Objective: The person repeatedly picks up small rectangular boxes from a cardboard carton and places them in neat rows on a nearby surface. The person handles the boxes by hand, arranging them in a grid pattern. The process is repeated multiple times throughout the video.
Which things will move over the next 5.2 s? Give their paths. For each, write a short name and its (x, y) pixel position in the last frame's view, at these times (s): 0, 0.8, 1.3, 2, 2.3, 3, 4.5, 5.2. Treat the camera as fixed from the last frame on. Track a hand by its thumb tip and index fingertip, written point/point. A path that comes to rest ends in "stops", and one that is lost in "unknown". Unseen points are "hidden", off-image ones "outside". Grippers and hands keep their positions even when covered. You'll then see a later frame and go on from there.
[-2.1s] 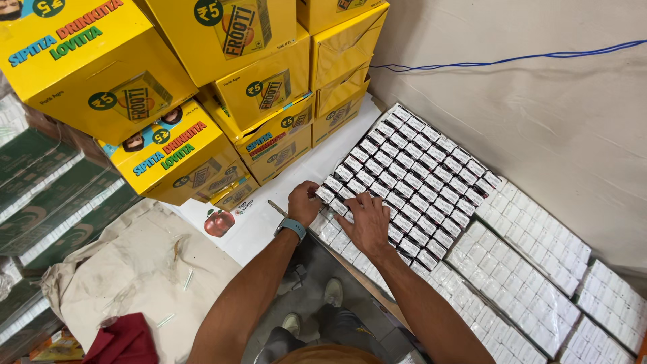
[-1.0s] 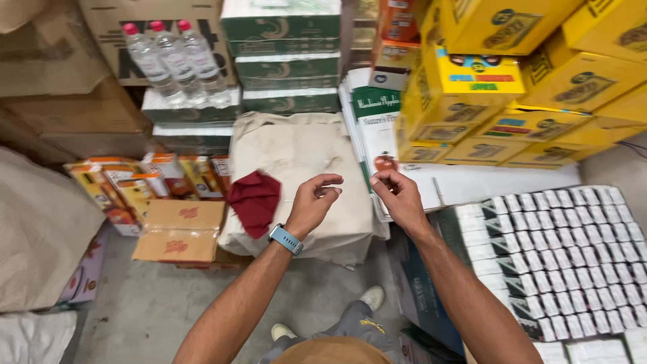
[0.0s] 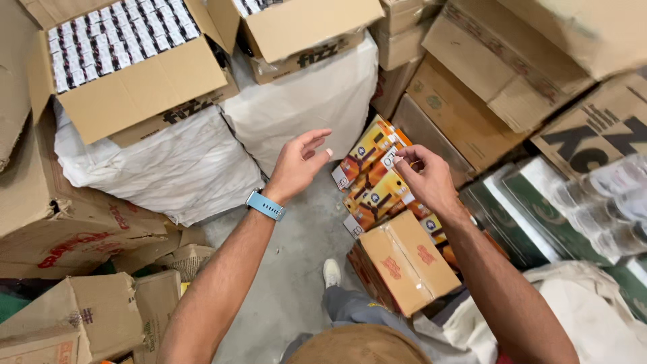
small black Appy drink carton: hidden outside outside outside outside (322, 39) outside outside
small black Appy drink carton: hidden outside outside outside outside (329, 37) outside outside
left hand: (330, 156)/(332, 130) outside outside outside outside (337, 41)/(339, 49) outside outside
right hand: (399, 164)/(397, 156) outside outside outside outside (380, 57)/(364, 59) outside outside

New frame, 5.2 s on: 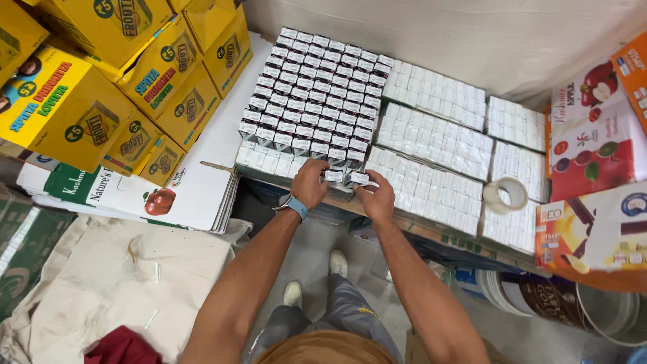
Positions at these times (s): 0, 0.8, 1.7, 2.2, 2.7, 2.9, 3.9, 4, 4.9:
small black Appy drink carton: (335, 178) (331, 167) (330, 160) stops
small black Appy drink carton: (358, 180) (350, 169) (348, 178) stops
left hand: (326, 179)/(328, 166) (332, 165)/(321, 164) outside outside outside unknown
right hand: (356, 189)/(366, 171) (346, 182)/(357, 176) (166, 363)/(176, 352) outside outside outside unknown

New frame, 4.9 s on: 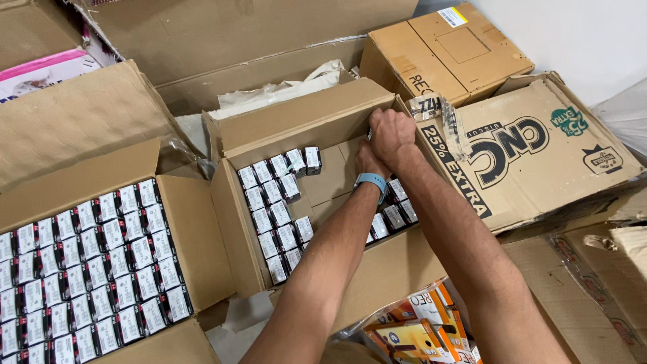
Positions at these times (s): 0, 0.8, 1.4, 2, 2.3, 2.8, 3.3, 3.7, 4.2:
small black Appy drink carton: hidden (357, 146) outside outside outside outside outside outside outside
small black Appy drink carton: hidden (399, 144) outside outside hidden hidden hidden outside hidden
left hand: (385, 154)/(377, 145) (370, 150)/(358, 133) outside/(492, 357) outside outside outside outside outside outside
right hand: (378, 133)/(380, 127) (413, 144)/(420, 132) outside outside outside outside outside outside outside

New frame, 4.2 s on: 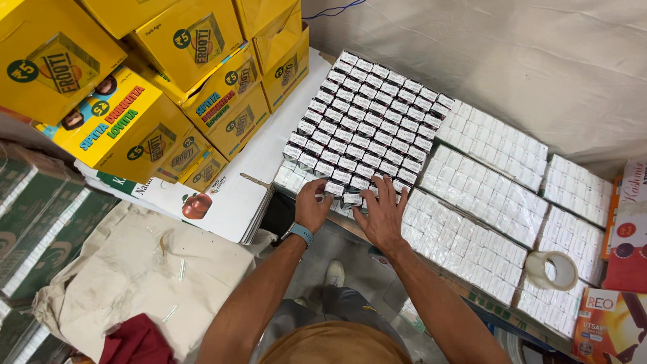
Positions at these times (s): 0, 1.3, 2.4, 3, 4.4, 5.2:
small black Appy drink carton: (335, 189) (329, 202) stops
small black Appy drink carton: (353, 198) (346, 210) stops
left hand: (331, 196)/(325, 182) (203, 305)/(197, 286) outside unknown
right hand: (355, 206)/(363, 196) (229, 297)/(225, 288) outside outside outside outside

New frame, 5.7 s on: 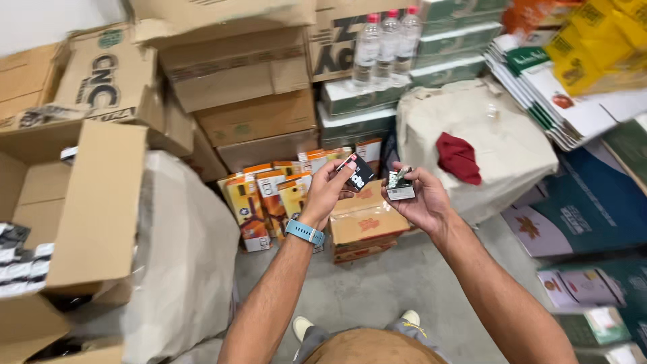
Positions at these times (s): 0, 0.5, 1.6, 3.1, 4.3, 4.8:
small black Appy drink carton: (356, 173) (576, 192) outside outside hidden hidden
small black Appy drink carton: (400, 185) (621, 235) outside outside hidden hidden
left hand: (354, 164)/(355, 166) (587, 183)/(576, 186) outside outside (456, 169)/(428, 148) (291, 269)/(257, 264)
right hand: (404, 176)/(393, 166) (622, 232)/(603, 218) outside outside (479, 135)/(477, 144) (311, 187)/(306, 188)

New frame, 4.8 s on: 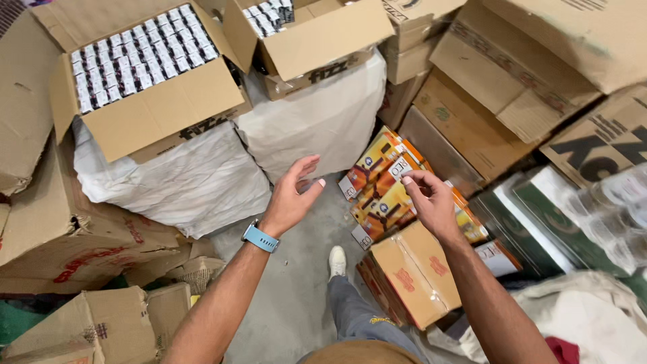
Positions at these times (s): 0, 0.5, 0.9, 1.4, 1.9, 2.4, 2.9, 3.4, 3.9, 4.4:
small black Appy drink carton: hidden (273, 19) (273, 19) (277, 7) outside outside outside (405, 138) outside outside
small black Appy drink carton: hidden (285, 36) (285, 36) (286, 35) (290, 24) outside (342, 22) (419, 172) outside outside
left hand: (322, 185)/(318, 157) (281, 47)/(280, 37) (268, 35)/(264, 31) (283, 36)/(273, 29) (280, 35)/(271, 16) outside outside (409, 132)/(413, 135) outside outside
right hand: (406, 181)/(404, 178) (342, 36)/(341, 26) (301, 7)/outside (281, 39)/(292, 34) (290, 25)/(298, 18) outside (340, 18)/(351, 11) (411, 168)/(439, 165) outside outside

